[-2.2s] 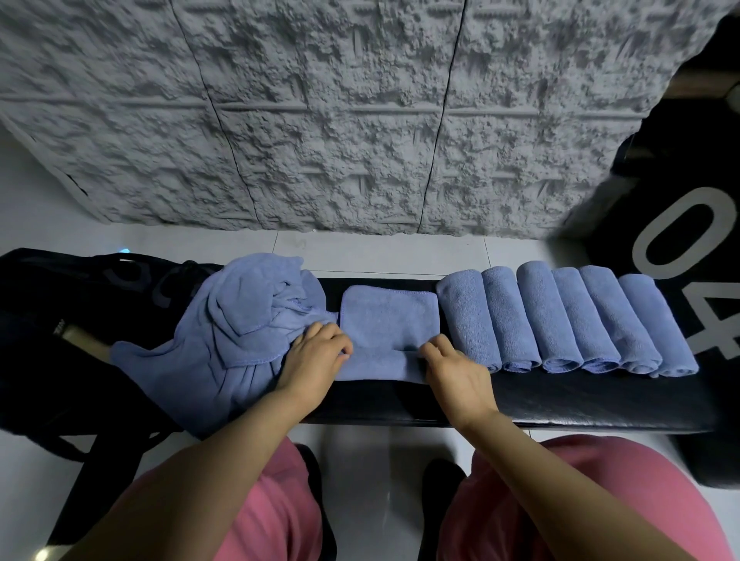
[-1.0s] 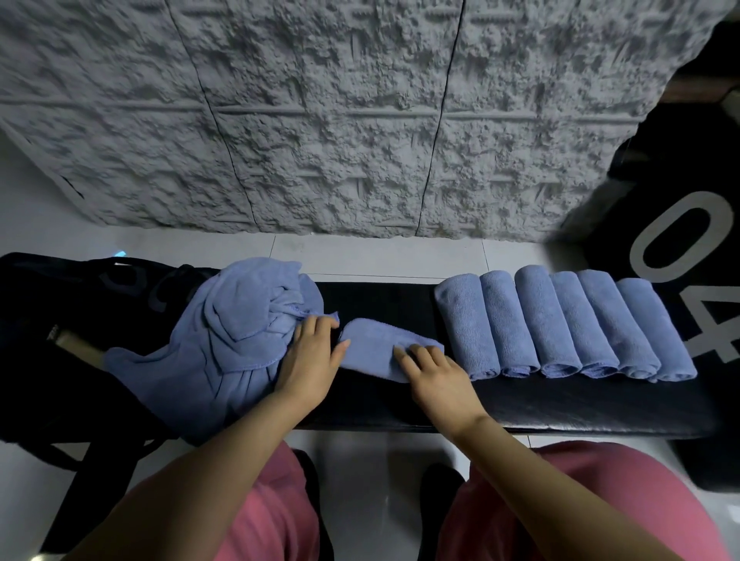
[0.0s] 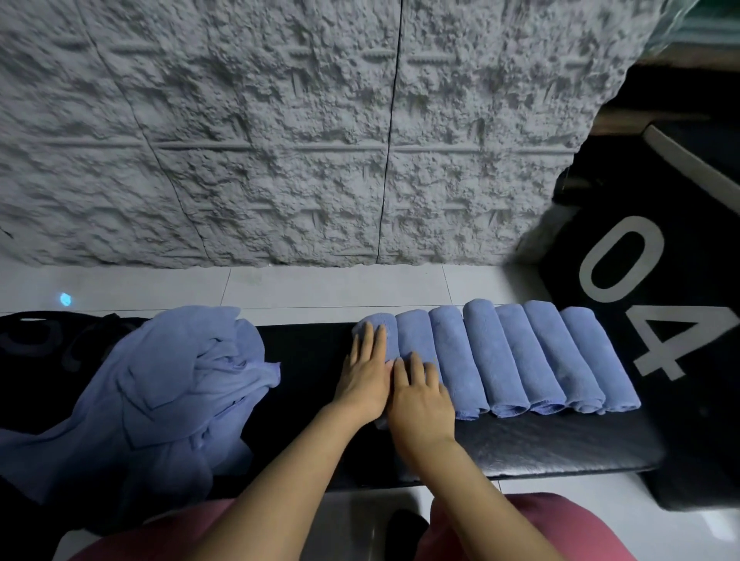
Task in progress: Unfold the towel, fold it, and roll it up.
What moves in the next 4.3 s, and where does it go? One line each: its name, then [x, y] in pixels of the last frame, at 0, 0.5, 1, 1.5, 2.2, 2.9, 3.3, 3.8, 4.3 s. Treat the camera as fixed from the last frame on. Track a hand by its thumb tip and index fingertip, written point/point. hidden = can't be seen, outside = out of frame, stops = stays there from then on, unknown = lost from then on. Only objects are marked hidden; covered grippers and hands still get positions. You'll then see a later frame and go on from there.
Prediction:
blue towel: [379, 359] [386, 358] [385, 384] stops
blue towel: [191, 382] [191, 382] [195, 388] [181, 352] [211, 383] [188, 296] [131, 440] [136, 335] [184, 370]
left hand: [390, 355]/[376, 322] [368, 357]/[374, 329] [155, 399]/[159, 394] [107, 208]/[120, 214] unknown
right hand: [378, 447]/[399, 390] [393, 427]/[395, 387] [382, 415]/[367, 385] [152, 270]/[156, 262] unknown

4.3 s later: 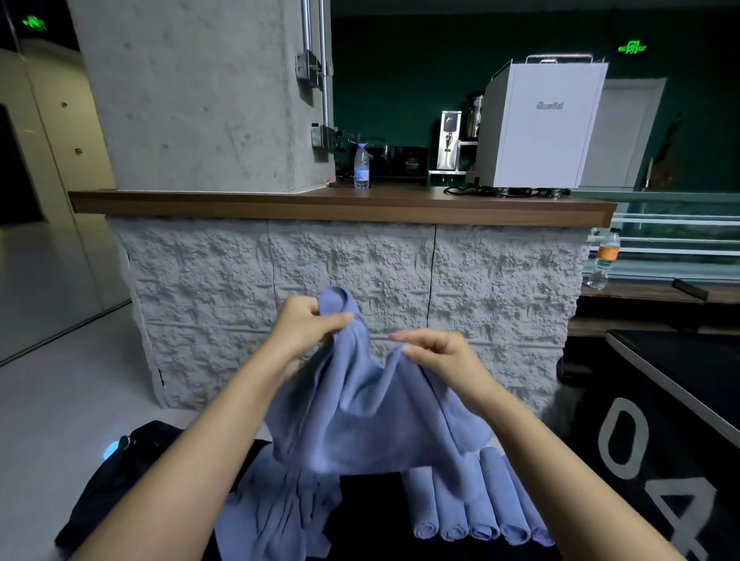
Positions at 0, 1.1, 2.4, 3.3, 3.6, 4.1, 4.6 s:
blue towel: [370, 411] [374, 413] [374, 430] [367, 397] [368, 403] [359, 385] [367, 436]
left hand: [347, 320]/[339, 324] [340, 334]/[336, 336] [356, 307]/[360, 309] [265, 322]/[266, 323] [274, 348]/[277, 347] [256, 323]/[263, 324] [366, 342]/[368, 344]
right hand: [401, 351]/[392, 340] [438, 363]/[419, 356] [387, 397]/[402, 400] [474, 343]/[475, 323] [471, 364]/[473, 367] [469, 333]/[476, 341] [379, 351]/[382, 356]

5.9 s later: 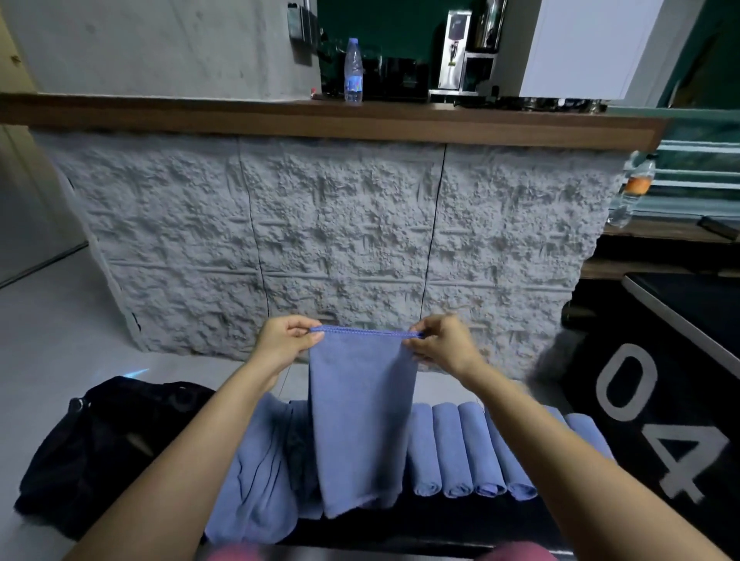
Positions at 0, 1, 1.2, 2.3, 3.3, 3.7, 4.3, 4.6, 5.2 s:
blue towel: [422, 449] [419, 425] [417, 425] [558, 414] [555, 439] [557, 436] [560, 438] [570, 451] [570, 451]
blue towel: [452, 449] [452, 449] [452, 449] [444, 454] [500, 399] [529, 433] [531, 440] stops
blue towel: [362, 419] [346, 463] [346, 463] [346, 463] [346, 463] [346, 463] [346, 463] [355, 465] [377, 492]
left hand: [321, 335]/[321, 327] [430, 457]/[410, 437] [432, 453]/[408, 437] [447, 443]/[427, 426] [509, 400]/[504, 376] [547, 429]/[519, 400] [529, 417]/[516, 410] [405, 420]/[394, 416] [394, 465]/[383, 480]
right hand: [408, 346]/[414, 343] [442, 447]/[436, 444] [450, 433]/[446, 431] [552, 419]/[563, 422] [548, 428]/[565, 426] [548, 427]/[564, 427] [552, 425]/[562, 410] [432, 425]/[435, 401] [402, 481]/[412, 493]

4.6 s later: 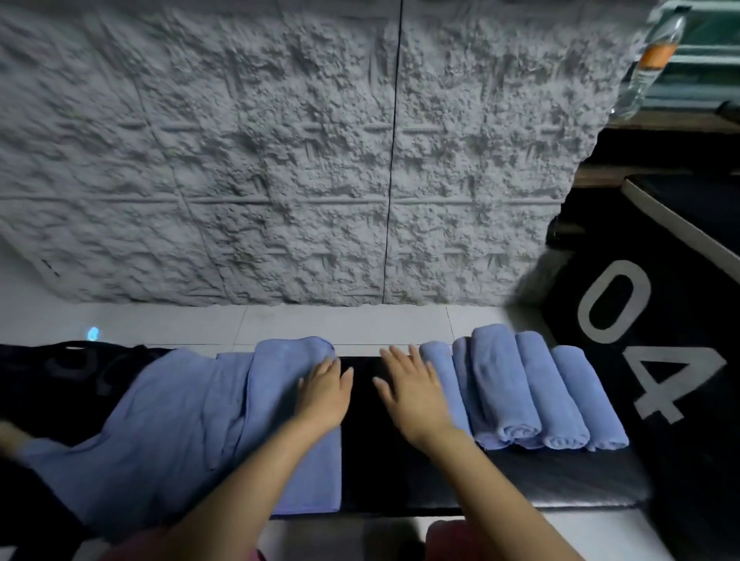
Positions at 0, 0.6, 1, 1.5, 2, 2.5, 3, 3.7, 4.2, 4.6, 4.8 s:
blue towel: [293, 422] [319, 450] [324, 449] [323, 441] [324, 433] [324, 436] [319, 447] [329, 445] [331, 444] [333, 441] [337, 437]
left hand: [347, 370]/[336, 363] [334, 423]/[320, 441] [291, 370]/[283, 370] [290, 364]/[291, 352] [293, 357]/[299, 336] [302, 364]/[290, 326] [289, 379]/[281, 375] [377, 417]/[374, 418] [323, 404]/[330, 370] [344, 365]/[348, 372] [362, 352]/[369, 348]
right hand: [378, 376]/[384, 345] [343, 442]/[357, 452] [361, 359]/[364, 349] [357, 343]/[355, 352] [367, 326]/[360, 336] [350, 354]/[360, 324] [325, 420]/[330, 374] [399, 371]/[395, 364] [363, 360]/[377, 337] [372, 377]/[379, 378] [375, 376]/[379, 377]

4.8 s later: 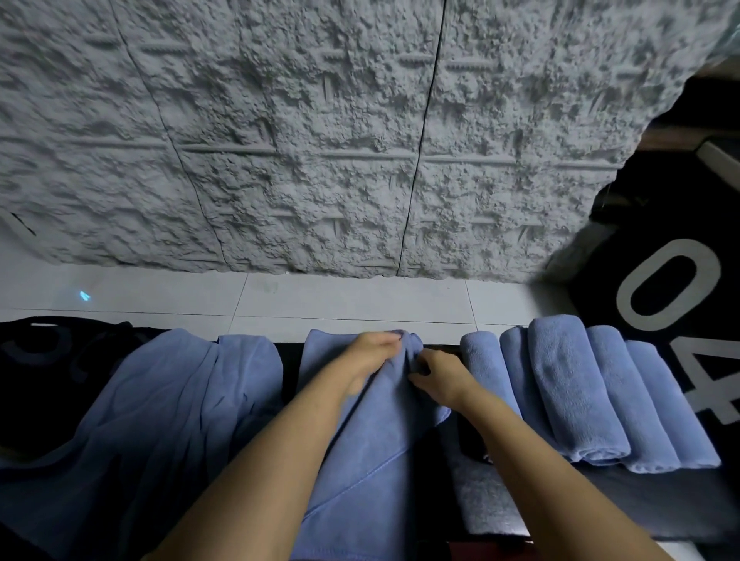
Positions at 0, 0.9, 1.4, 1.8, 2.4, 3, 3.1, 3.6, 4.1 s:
blue towel: [368, 440] [354, 439] [357, 424] [354, 420] [355, 413] [355, 408] stops
left hand: [402, 342]/[410, 338] [322, 344]/[300, 331] [336, 390]/[334, 351] [348, 471]/[345, 471] [322, 493]/[328, 478] [325, 501]/[314, 480] [313, 502]/[314, 476] [307, 444]/[301, 440] [320, 483]/[318, 451]
right hand: [414, 370]/[424, 374] [422, 340]/[428, 320] [372, 383]/[389, 361] [393, 499]/[399, 469] [413, 465]/[418, 444] [413, 494]/[413, 476] [424, 488]/[411, 466] [413, 445]/[423, 435] [414, 470]/[406, 441]

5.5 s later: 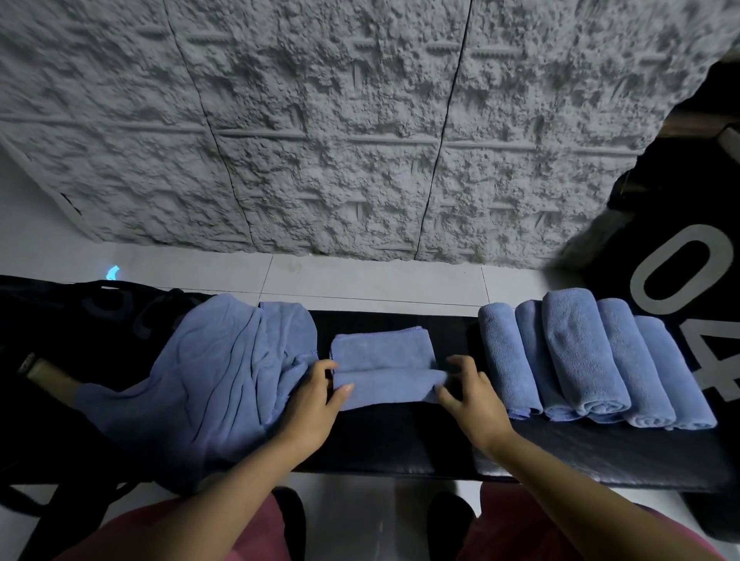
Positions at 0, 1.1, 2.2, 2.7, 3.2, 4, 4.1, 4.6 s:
blue towel: [386, 370] [439, 347] [476, 353] [481, 360] [481, 360] [481, 360] [481, 360] hidden
blue towel: [214, 382] [214, 382] [228, 373] [283, 375] [385, 353] [363, 387] [351, 380] [425, 400]
left hand: [348, 381]/[336, 365] [434, 369]/[422, 329] [268, 393]/[272, 384] [280, 252]/[303, 239] [358, 145]/[308, 148] unknown
right hand: [434, 384]/[447, 359] [491, 332]/[498, 321] [491, 347]/[477, 355] [306, 326]/[311, 285] [386, 125]/[379, 125] unknown

